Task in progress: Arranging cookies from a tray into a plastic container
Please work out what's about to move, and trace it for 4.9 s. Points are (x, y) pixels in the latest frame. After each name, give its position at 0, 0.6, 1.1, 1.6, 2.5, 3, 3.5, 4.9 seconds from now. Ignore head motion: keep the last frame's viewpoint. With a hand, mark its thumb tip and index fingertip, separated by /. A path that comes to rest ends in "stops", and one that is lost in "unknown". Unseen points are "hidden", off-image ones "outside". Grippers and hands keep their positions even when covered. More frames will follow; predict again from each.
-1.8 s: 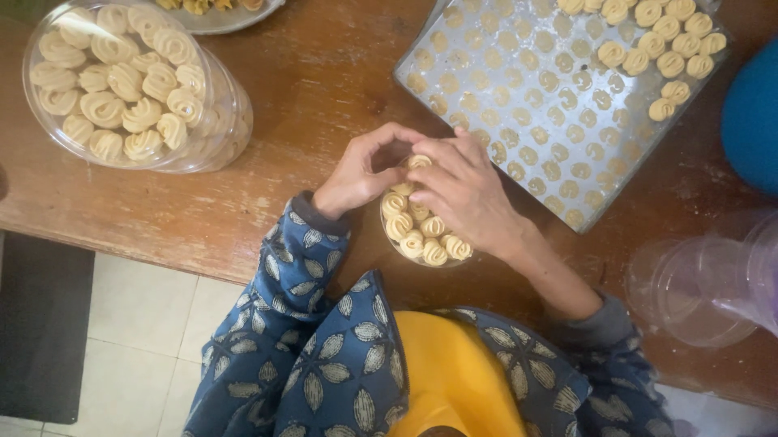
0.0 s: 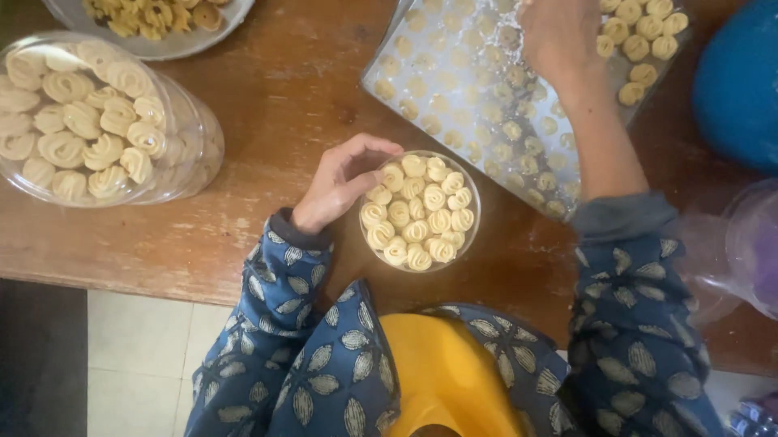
swirled butter cookie: hidden (475, 62) (407, 164) (409, 167) (374, 180) stops
swirled butter cookie: hidden hidden hidden hidden hidden hidden (471, 14) (390, 165)
right hand: (547, 8)/(540, 10) (486, 69)/(470, 64) (400, 179)/(402, 156) (410, 179)/(407, 161) (535, 56)/(535, 41) unknown

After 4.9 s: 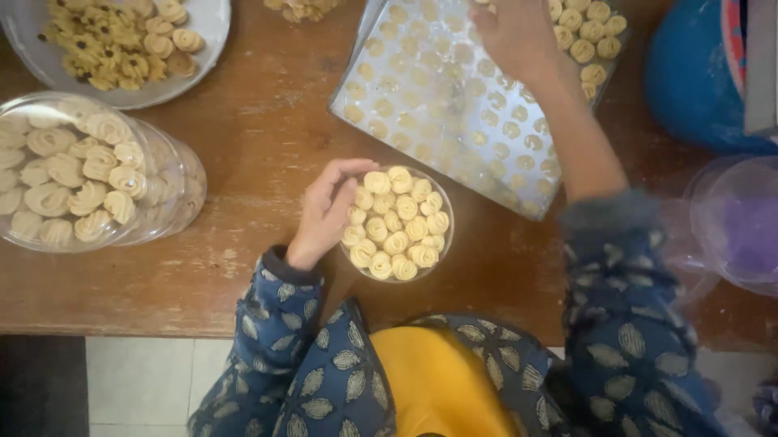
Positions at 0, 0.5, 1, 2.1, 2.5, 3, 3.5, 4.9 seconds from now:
small round clear plastic container: (396, 225) (397, 208) (391, 209) (395, 225) stops
swirled butter cookie: hidden hidden hidden (387, 170) (378, 186) stops
left hand: (352, 182)/(368, 167) (333, 202)/(331, 169) (340, 158)/(355, 141) (361, 159)/(374, 151) (359, 160)/(372, 158) (358, 160)/(373, 153) (357, 162)/(372, 155) (340, 192)/(349, 170)

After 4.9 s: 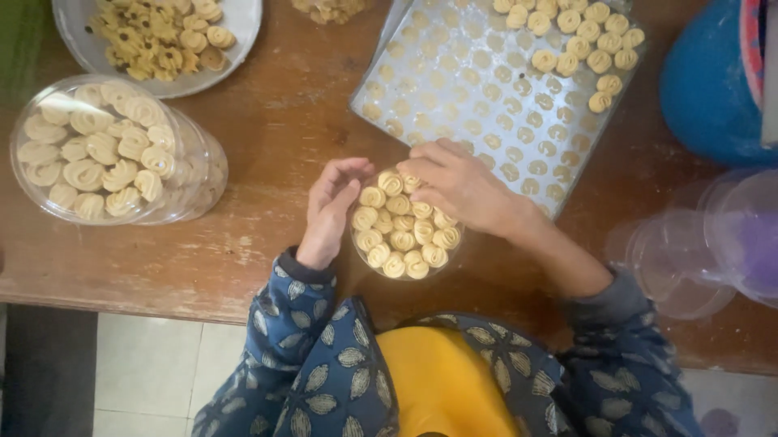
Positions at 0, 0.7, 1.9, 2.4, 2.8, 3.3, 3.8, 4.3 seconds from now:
swirled butter cookie: (412, 183) (386, 171) stops
swirled butter cookie: hidden hidden (479, 7) (450, 115) (409, 170) (406, 172) (410, 165) (410, 165)
left hand: (355, 180)/(365, 159) (358, 137)/(364, 132) (365, 138)/(371, 133) (376, 146)/(384, 144) (385, 161)/(394, 165) (387, 163)/(396, 167) (384, 157)/(402, 156) (347, 178)/(370, 149)
right hand: (408, 194)/(404, 166) (501, 14)/(505, 5) (496, 21)/(488, 2) (478, 131)/(465, 112) (430, 192)/(428, 168) (419, 193)/(430, 172) (474, 210)/(471, 176) (458, 200)/(456, 159)

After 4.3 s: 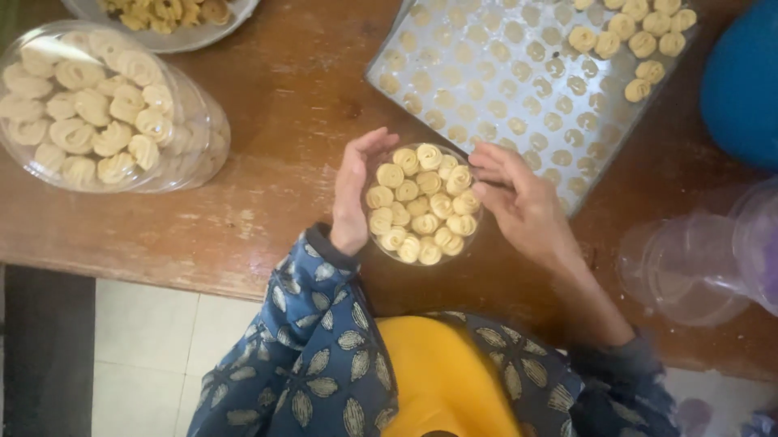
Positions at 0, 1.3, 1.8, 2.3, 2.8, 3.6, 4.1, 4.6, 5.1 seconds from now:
swirled butter cookie: (389, 175) (387, 179) (387, 180) (389, 180) (388, 179) (397, 180) (402, 180) (403, 180) (409, 179)
swirled butter cookie: (428, 157) (399, 164) (421, 160) (422, 161) (411, 167) (411, 166) (413, 167) (437, 166) (412, 166)
left hand: (358, 160)/(384, 129) (393, 183)/(392, 128) (390, 183)/(392, 131) (392, 185)/(395, 132) (391, 183)/(396, 133) (396, 182)/(405, 147) (397, 182)/(408, 153) (396, 185)/(404, 149) (396, 185)/(405, 144)
right hand: (475, 192)/(477, 146) (410, 174)/(407, 161) (439, 184)/(431, 169) (435, 173)/(431, 150) (416, 180)/(414, 158) (410, 174)/(418, 165) (413, 174)/(422, 164) (453, 167)/(448, 151) (417, 180)/(425, 166)

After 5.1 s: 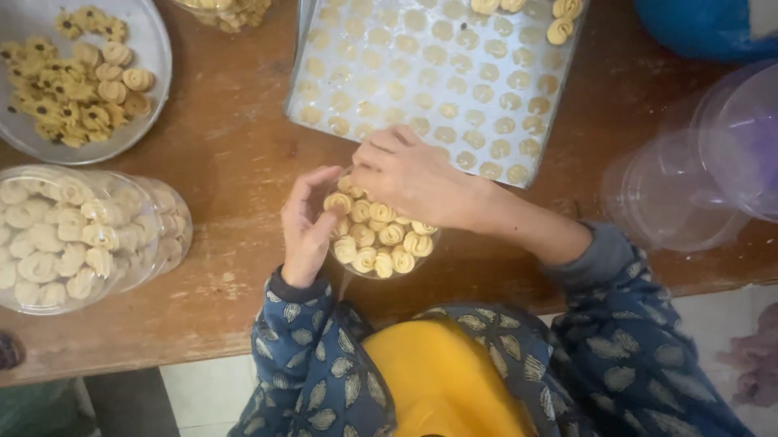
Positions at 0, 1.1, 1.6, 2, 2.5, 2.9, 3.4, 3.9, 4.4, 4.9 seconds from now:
swirled butter cookie: (350, 185) (440, 90) stops
swirled butter cookie: hidden hidden hidden hidden (400, 110) (351, 189) stops
swirled butter cookie: hidden hidden hidden hidden hidden hidden hidden hidden (402, 138) (367, 178)

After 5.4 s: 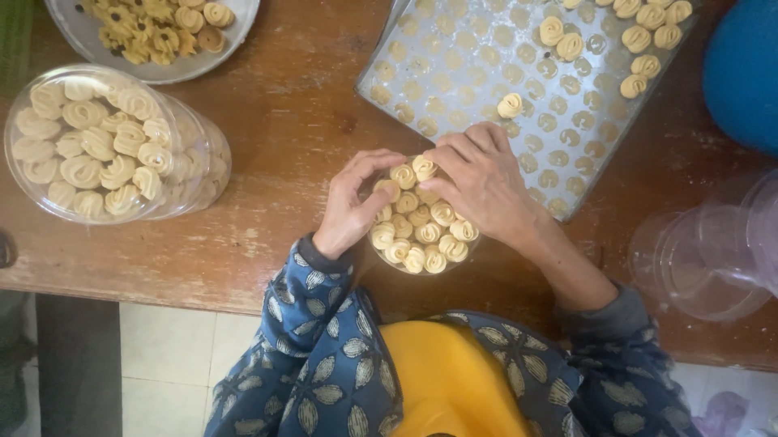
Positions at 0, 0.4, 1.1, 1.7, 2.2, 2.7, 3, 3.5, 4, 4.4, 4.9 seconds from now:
swirled butter cookie: (509, 106) (509, 106) (512, 105) (458, 177) (458, 177) (457, 179) stops
left hand: (392, 187)/(401, 161) (391, 188)/(402, 159) (394, 186)/(403, 161) (391, 194)/(403, 161) (421, 188)/(432, 158) (433, 180)/(441, 159) (432, 182)/(440, 160) (434, 178)/(434, 160) (344, 152)/(357, 137) (375, 158)/(394, 141) (378, 164)/(396, 144)
right hand: (417, 186)/(427, 157) (415, 185)/(425, 156) (509, 112)/(500, 95) (441, 192)/(439, 149) (452, 193)/(464, 163) (458, 195)/(466, 172) (454, 193)/(467, 172) (451, 190)/(467, 171) (480, 192)/(477, 188) (459, 197)/(466, 179) (461, 209)/(462, 200)

